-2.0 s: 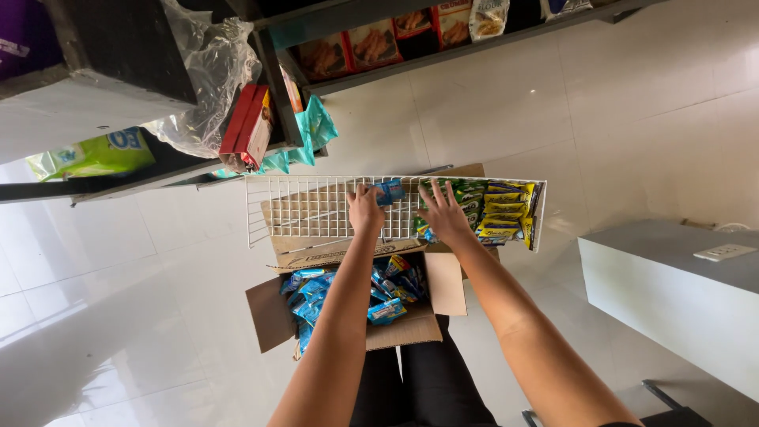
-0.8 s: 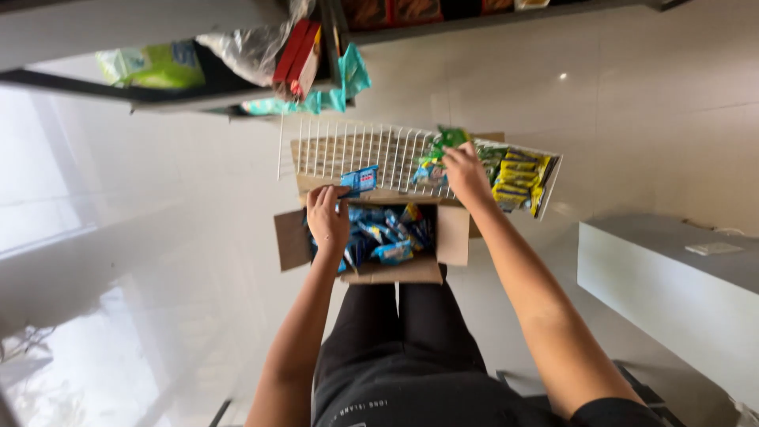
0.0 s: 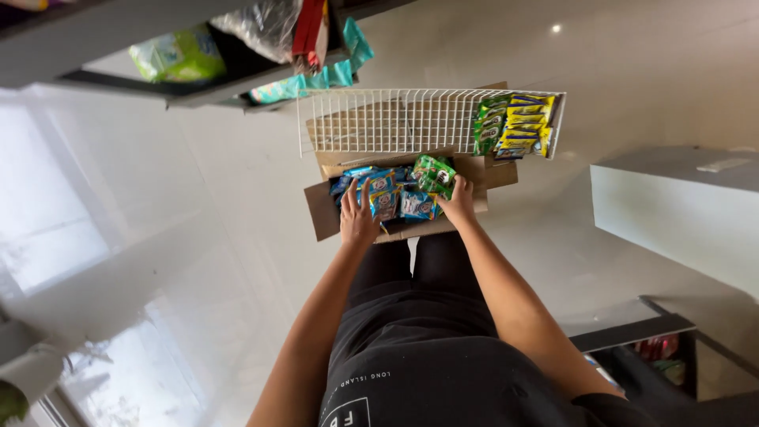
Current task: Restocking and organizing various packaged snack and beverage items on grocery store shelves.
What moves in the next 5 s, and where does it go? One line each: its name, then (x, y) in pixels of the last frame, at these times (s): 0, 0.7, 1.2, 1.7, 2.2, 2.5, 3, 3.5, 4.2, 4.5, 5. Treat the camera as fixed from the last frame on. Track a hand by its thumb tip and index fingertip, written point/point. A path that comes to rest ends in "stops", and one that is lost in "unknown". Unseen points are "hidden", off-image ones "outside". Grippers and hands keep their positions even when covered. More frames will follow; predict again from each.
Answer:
blue sachet strip: (377, 193) (394, 193) (394, 193) (394, 193) (394, 193) (394, 193) (394, 193) (394, 193) hidden hidden hidden
bunch of green and blue sachets: (428, 185) (445, 170) stops
bunch of yellow and green sachets: (514, 126) (514, 126) (514, 118) (506, 127) (509, 125) (509, 126) (515, 122) (514, 113) (391, 199) (391, 196) (384, 196)
left hand: (380, 216)/(367, 181) (471, 153)/(471, 132) (500, 131)/(483, 96) (506, 132)/(479, 106) (508, 125)/(494, 105) (508, 122)/(494, 108) (505, 115)/(492, 106) (497, 116)/(485, 100) (374, 239)/(350, 211) (371, 228)/(344, 208) (360, 219)/(323, 205)
right hand: (437, 195)/(455, 176) (554, 156)/(573, 134) (540, 136)/(559, 86) (530, 132)/(547, 90) (532, 126)/(541, 90) (537, 124)/(540, 96) (536, 116)/(545, 100) (537, 119)/(549, 105) (422, 220)/(393, 203) (417, 227)/(391, 201) (408, 216)/(390, 190)

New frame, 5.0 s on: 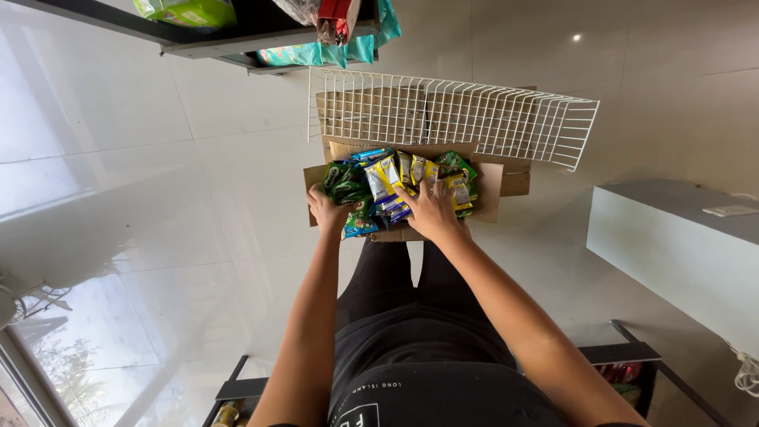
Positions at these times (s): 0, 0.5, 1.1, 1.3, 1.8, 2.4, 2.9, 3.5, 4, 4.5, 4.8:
long white wire basket: (448, 115) (448, 115) (448, 115) (448, 115) (448, 115) (438, 117) (469, 114) (580, 164) (586, 178) (729, 192) outside
bunch of yellow and green sachets: (387, 187) (386, 186) (383, 188) (385, 184) (397, 174) stops
left hand: (359, 210)/(322, 188) (361, 194)/(332, 161) (349, 192)/(325, 170) (351, 197)/(331, 173) (325, 182)/(304, 173) (366, 210)/(352, 196) (389, 159)/(394, 136) (412, 142)/(411, 122) (457, 171)/(456, 145) (679, 226)/(692, 166) outside
right hand: (411, 215)/(397, 185) (423, 204)/(418, 187) (413, 189)/(409, 171) (393, 190)/(393, 172) (448, 155)/(445, 141) (436, 100)/(442, 90) (474, 128)/(470, 117) (568, 161)/(572, 150) (623, 210)/(629, 205) (746, 284)/outside outside

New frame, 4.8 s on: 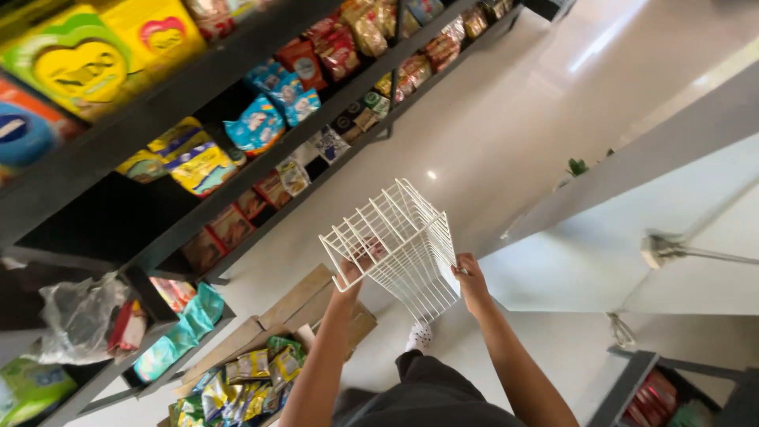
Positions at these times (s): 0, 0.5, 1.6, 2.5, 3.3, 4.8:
long white wire basket: (397, 249) (443, 210) (480, 85) outside outside outside
left hand: (375, 264)/(374, 245) (427, 200)/(426, 190) (469, 75)/(476, 68) outside outside outside
right hand: (451, 271)/(457, 274) (479, 216)/(478, 210) (510, 72)/(512, 60) outside outside outside

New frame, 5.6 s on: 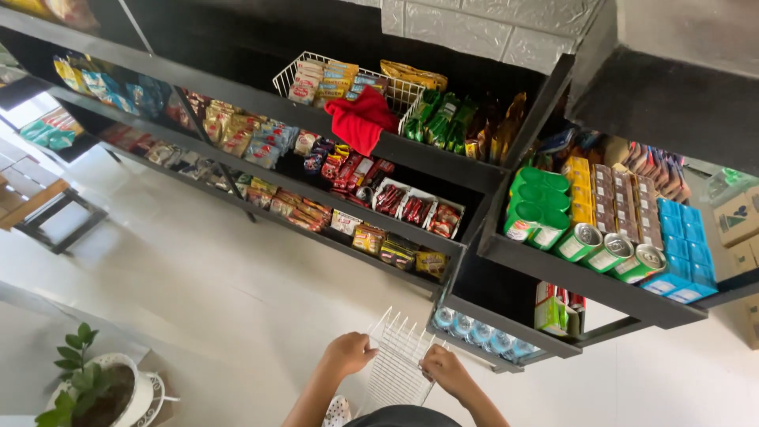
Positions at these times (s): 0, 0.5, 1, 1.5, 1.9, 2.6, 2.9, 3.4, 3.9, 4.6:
long white wire basket: (397, 365) (385, 362) (374, 362) (365, 368) (334, 360) (320, 308) (344, 281) (374, 257) (385, 254) (410, 245)
left hand: (374, 352)/(363, 353) (361, 368)/(350, 360) (358, 357)/(353, 357) (346, 360)/(338, 368) (324, 357)/(317, 359) (306, 323)/(300, 326) (331, 290)/(326, 290) (359, 254)/(355, 254) (357, 260)/(360, 257) (365, 248)/(367, 247)
right hand: (422, 363)/(428, 377) (398, 377)/(403, 395) (403, 364)/(407, 377) (392, 371)/(400, 383) (362, 372)/(368, 378) unknown

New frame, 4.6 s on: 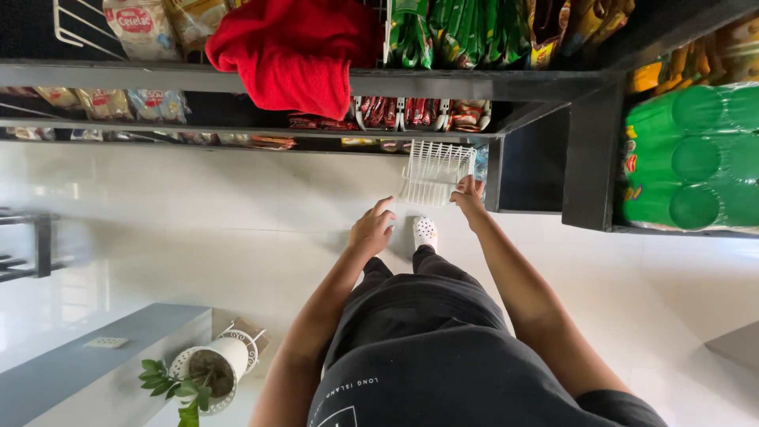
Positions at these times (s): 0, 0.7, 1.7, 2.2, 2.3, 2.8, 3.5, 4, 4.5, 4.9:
long white wire basket: (436, 172) (436, 173) (414, 181) stops
red cloth: (294, 53) (294, 53) (294, 53) (294, 53) (294, 53) (278, 44) (368, 148) (515, 144) outside (463, 23)
left hand: (391, 229)/(392, 222) (417, 218)/(417, 206) (301, 253)/(298, 241) (227, 221)/(234, 214) (227, 214)/(234, 205) (237, 189)/(244, 180) (346, 148)/(355, 132) (439, 130)/(451, 102) (394, 87)/(396, 51) (245, 48)/(241, 40)
right hand: (452, 197)/(462, 186) (461, 192)/(461, 169) (330, 204)/(318, 196) (258, 174)/(238, 162) (259, 170)/(239, 156) (256, 110)/(237, 60) (383, 151)/(396, 122) (511, 139)/(565, 134) (434, 28)/outside (348, 31)/outside

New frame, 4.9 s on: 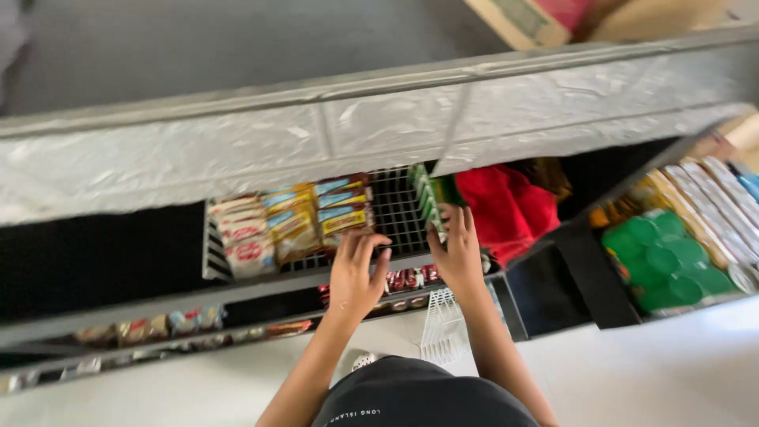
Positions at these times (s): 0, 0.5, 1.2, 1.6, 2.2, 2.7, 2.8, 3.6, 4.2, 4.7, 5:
white wire basket of cereal sachets: (323, 222) (309, 224) (311, 239) (298, 247) (313, 252) (319, 293) (318, 295) outside outside outside outside
left hand: (387, 249)/(387, 245) (243, 284)/(213, 276) (205, 255)/(184, 240) (191, 296)/(168, 293) (197, 308)/(176, 301) (187, 345)/(171, 342) (185, 348)/(169, 346) outside outside outside outside
right hand: (433, 226)/(437, 207) (429, 233)/(426, 220) (437, 217)/(423, 203) (433, 218)/(423, 211) (445, 233)/(441, 227) (453, 261)/(444, 255) (454, 263)/(445, 258) (162, 383)/(143, 390) outside outside outside

